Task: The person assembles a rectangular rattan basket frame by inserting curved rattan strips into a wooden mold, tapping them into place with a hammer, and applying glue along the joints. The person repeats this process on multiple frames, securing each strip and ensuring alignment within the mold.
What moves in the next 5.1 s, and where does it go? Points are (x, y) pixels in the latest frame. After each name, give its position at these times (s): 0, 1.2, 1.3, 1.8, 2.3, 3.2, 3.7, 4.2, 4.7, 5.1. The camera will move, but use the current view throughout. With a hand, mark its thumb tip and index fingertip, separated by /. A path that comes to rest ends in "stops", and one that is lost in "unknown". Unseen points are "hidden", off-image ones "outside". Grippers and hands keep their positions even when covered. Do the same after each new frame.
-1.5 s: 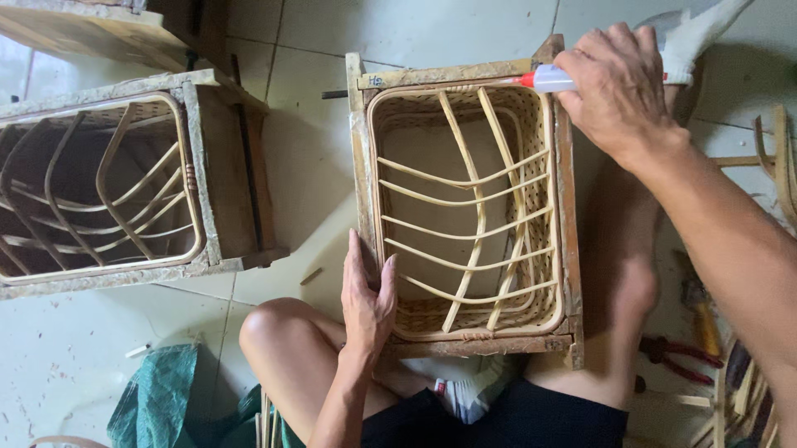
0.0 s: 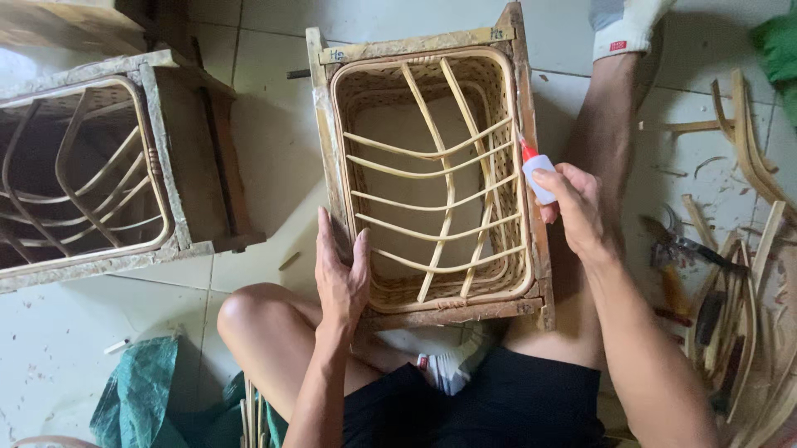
white glue bottle with red nozzle: (539, 175) (547, 263) (550, 267) (553, 320) (549, 310) (522, 303) (502, 300) (484, 298) (463, 303) (452, 305)
wooden mold with rattan basket frame: (430, 180) (430, 176) (430, 176) (433, 178) (439, 184) (444, 183) (449, 189) (450, 186) stops
left hand: (363, 236)/(319, 207) (363, 228)/(317, 202) (363, 228)/(317, 202) (361, 230)/(319, 205) (376, 299)/(350, 272) (380, 297)/(352, 269) (385, 301)/(355, 267) stops
right hand: (542, 173)/(540, 186) (549, 263)/(549, 274) (549, 268)/(549, 278) (552, 320)/(551, 328) (545, 325)/(554, 292) (527, 315)/(525, 289) (508, 311)/(504, 286) (491, 311)/(486, 284) (466, 311)/(462, 287) (460, 317)/(455, 292)

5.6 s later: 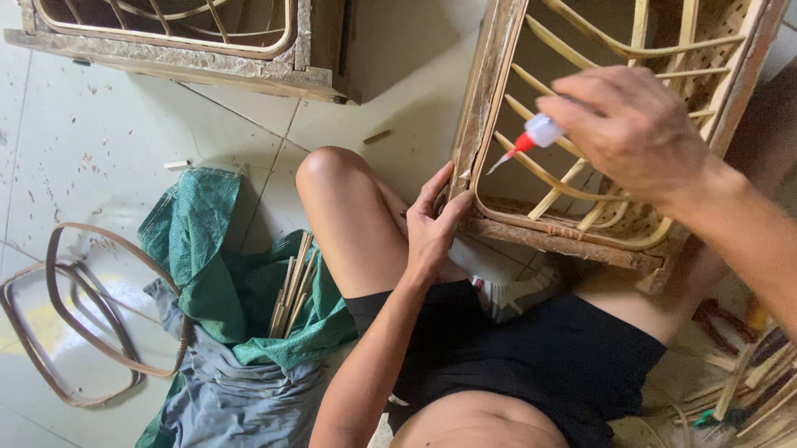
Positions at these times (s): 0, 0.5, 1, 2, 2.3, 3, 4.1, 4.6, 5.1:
white glue bottle with red nozzle: (544, 129) (513, 127) (541, 73) outside outside outside hidden outside outside
wooden mold with rattan basket frame: (613, 115) (609, 114) (614, 110) (624, 97) (622, 94) (618, 96) (605, 110) stops
left hand: (465, 199)/(452, 166) (466, 199)/(450, 167) (466, 200)/(451, 167) (450, 197)/(448, 175) (452, 198)/(451, 175) (449, 203)/(446, 181) (441, 211)/(434, 187) stops
right hand: (561, 126)/(553, 103) (529, 115)/(514, 97) (562, 57)/(542, 41) outside outside outside unknown

